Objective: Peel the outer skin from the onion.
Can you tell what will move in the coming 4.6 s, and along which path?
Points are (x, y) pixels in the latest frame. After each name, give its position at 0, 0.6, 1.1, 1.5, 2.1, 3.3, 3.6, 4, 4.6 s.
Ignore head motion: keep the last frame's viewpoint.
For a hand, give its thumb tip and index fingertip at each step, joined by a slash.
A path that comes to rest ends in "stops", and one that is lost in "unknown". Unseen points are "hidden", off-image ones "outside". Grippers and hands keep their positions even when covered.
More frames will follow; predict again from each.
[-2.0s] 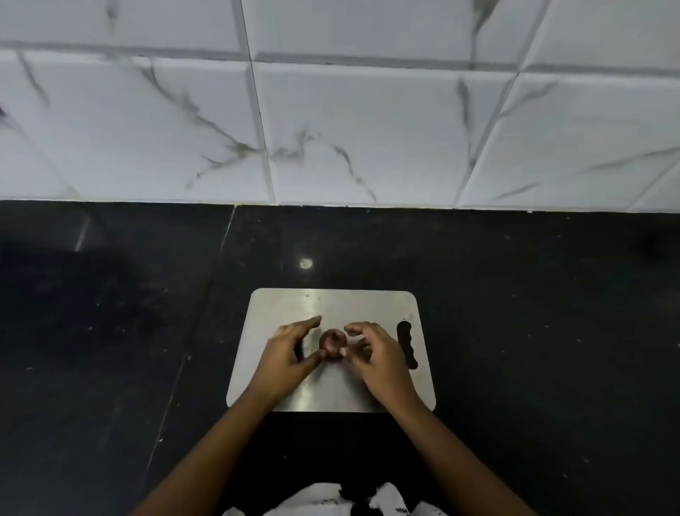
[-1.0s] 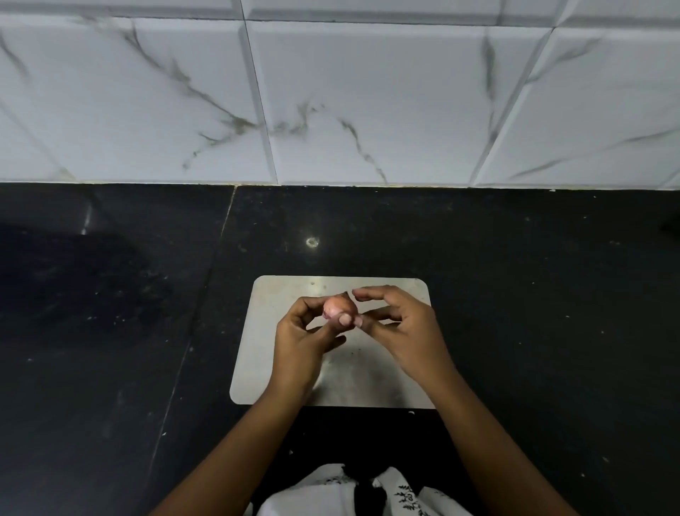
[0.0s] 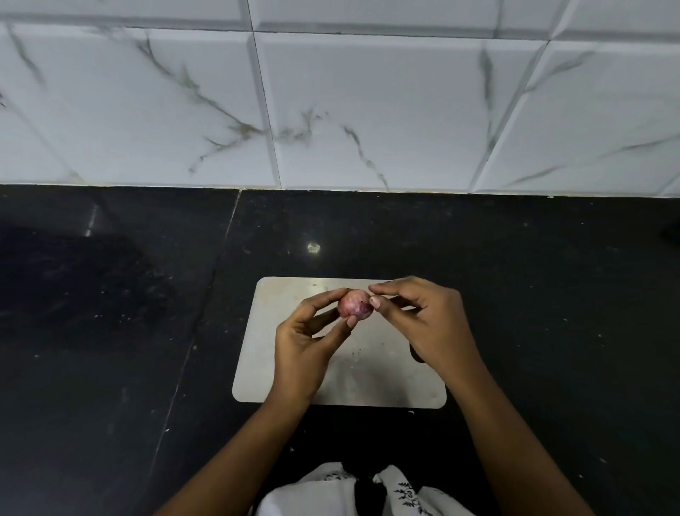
small red onion: (356, 305) (351, 309) (347, 310) (342, 307) (333, 302) (320, 319) (326, 322) (332, 311) (326, 303)
left hand: (357, 322)/(347, 290) (353, 320)/(345, 291) (344, 321)/(339, 295) (344, 319)/(337, 291) (339, 309)/(328, 289) (314, 319)/(314, 307) (325, 325)/(322, 307) (331, 313)/(326, 295) (329, 317)/(321, 291)
right hand: (372, 301)/(369, 281) (367, 308)/(362, 298) (368, 294)/(362, 289) (352, 306)/(351, 294) (348, 306)/(346, 290) (359, 323)/(352, 318) (363, 314)/(348, 312) (335, 325)/(331, 290) (339, 298)/(338, 285)

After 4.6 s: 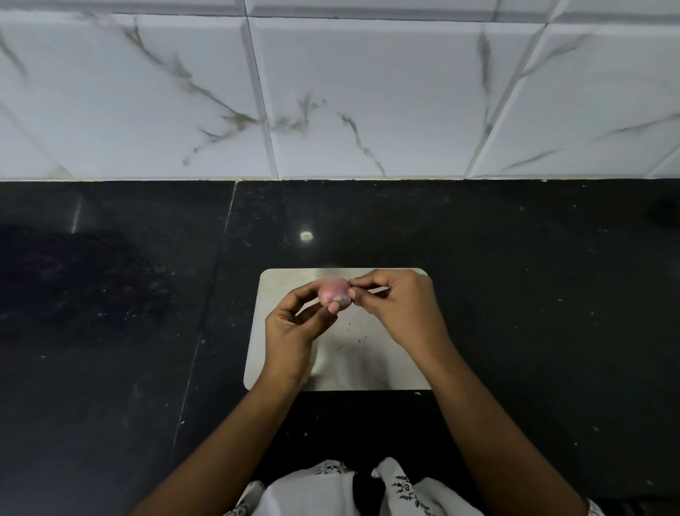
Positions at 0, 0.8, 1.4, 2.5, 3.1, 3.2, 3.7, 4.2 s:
small red onion: (335, 294) (323, 303) (314, 311) (326, 303) (319, 308) (317, 310) stops
papery onion skin: hidden (355, 299) (344, 339) stops
left hand: (339, 307)/(329, 283) (322, 318)/(322, 290) (313, 326)/(316, 296) (326, 316)/(322, 292) (315, 318)/(318, 294) (317, 317)/(319, 294) (307, 319)/(325, 292) (303, 316)/(321, 296)
right hand: (348, 288)/(346, 276) (364, 285)/(363, 284) (351, 311)/(354, 312) (343, 292)/(343, 290) (325, 302)/(326, 294) (325, 304)/(325, 300) (352, 282)/(352, 281) (350, 295)/(347, 290)

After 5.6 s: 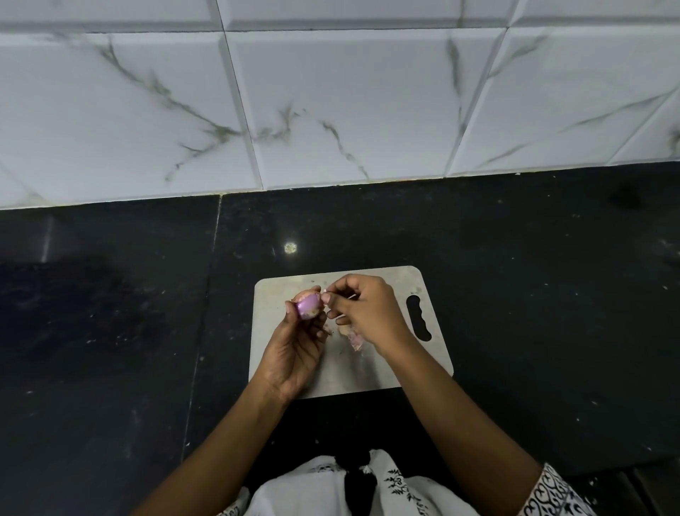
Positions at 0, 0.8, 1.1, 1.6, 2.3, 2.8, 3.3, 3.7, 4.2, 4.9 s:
left hand: (297, 301)/(324, 291) (295, 304)/(308, 295) (306, 308)/(316, 292) (308, 315)/(317, 293) (309, 319)/(316, 295) (321, 320)/(318, 298) (299, 316)/(320, 302) (286, 304)/(315, 303) (294, 301)/(323, 302) (306, 306)/(327, 307)
right hand: (323, 296)/(325, 295) (338, 306)/(352, 301) (308, 325)/(313, 297) (331, 296)/(333, 295) (331, 303)/(325, 288) (325, 291)/(326, 288) (340, 284)/(340, 283) (353, 298)/(337, 290) (321, 297)/(320, 284) (320, 298)/(324, 287)

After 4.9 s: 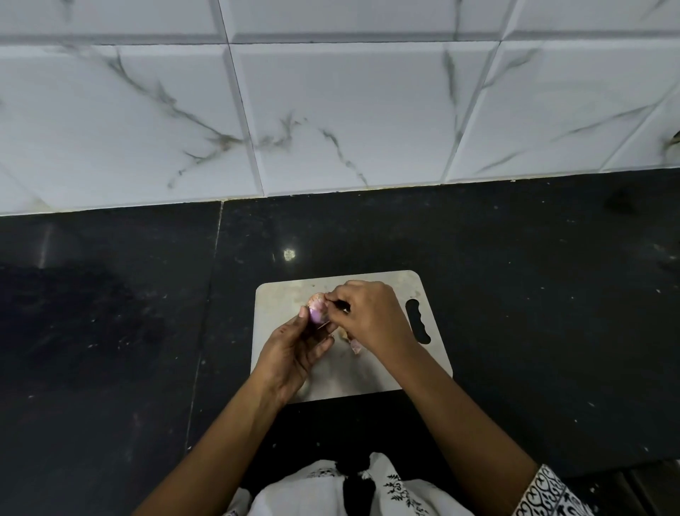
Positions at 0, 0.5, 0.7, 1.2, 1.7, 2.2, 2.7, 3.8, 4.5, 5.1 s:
left hand: (307, 309)/(329, 310) (316, 323)/(333, 311) (316, 322)/(333, 306) (314, 318)/(326, 302) (313, 330)/(322, 300) (309, 317)/(327, 307) (314, 320)/(330, 313) (314, 308)/(330, 314) (314, 315)/(321, 303) (319, 317)/(318, 305)
right hand: (322, 301)/(326, 291) (335, 295)/(335, 295) (345, 288)/(339, 289) (321, 304)/(320, 300) (352, 294)/(348, 290) (321, 319)/(315, 292) (325, 319)/(324, 310) (320, 328)/(315, 300) (332, 314)/(330, 291) (324, 306)/(326, 296)

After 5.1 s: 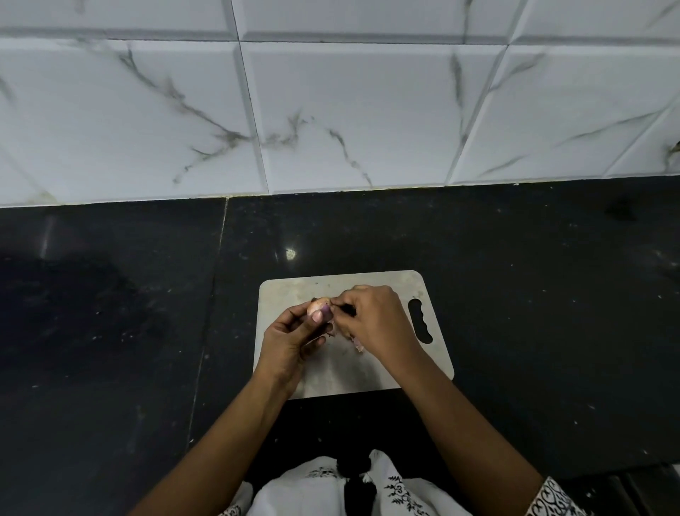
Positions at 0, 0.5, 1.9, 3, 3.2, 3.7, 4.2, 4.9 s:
left hand: (323, 313)/(322, 302) (321, 318)/(323, 303) (322, 306)/(334, 301) (326, 315)/(329, 306) (323, 320)/(329, 304) (330, 332)/(327, 300) (338, 330)/(330, 293) (336, 317)/(328, 279)
right hand: (328, 303)/(330, 294) (325, 312)/(338, 305) (335, 307)/(337, 294) (356, 312)/(348, 305) (350, 310)/(346, 305) (337, 309)/(335, 295) (342, 307)/(342, 302) (338, 303)/(338, 292)

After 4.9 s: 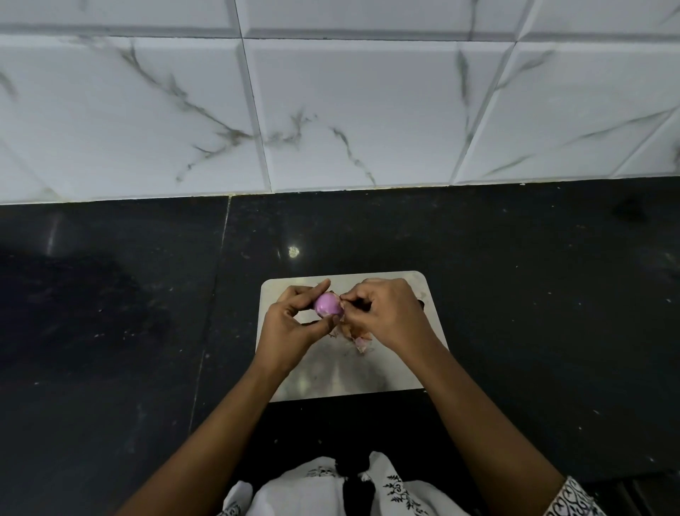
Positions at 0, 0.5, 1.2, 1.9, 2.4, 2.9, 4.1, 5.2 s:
left hand: (337, 318)/(329, 279) (332, 315)/(337, 291) (330, 314)/(335, 288) (330, 312)/(334, 291) (323, 302)/(328, 288) (322, 314)/(319, 285) (333, 323)/(327, 285) (334, 324)/(328, 292)
right hand: (339, 304)/(339, 293) (340, 316)/(334, 291) (342, 312)/(345, 293) (342, 305)/(342, 300) (358, 309)/(358, 302) (349, 319)/(343, 305) (325, 305)/(336, 296) (337, 299)/(333, 288)

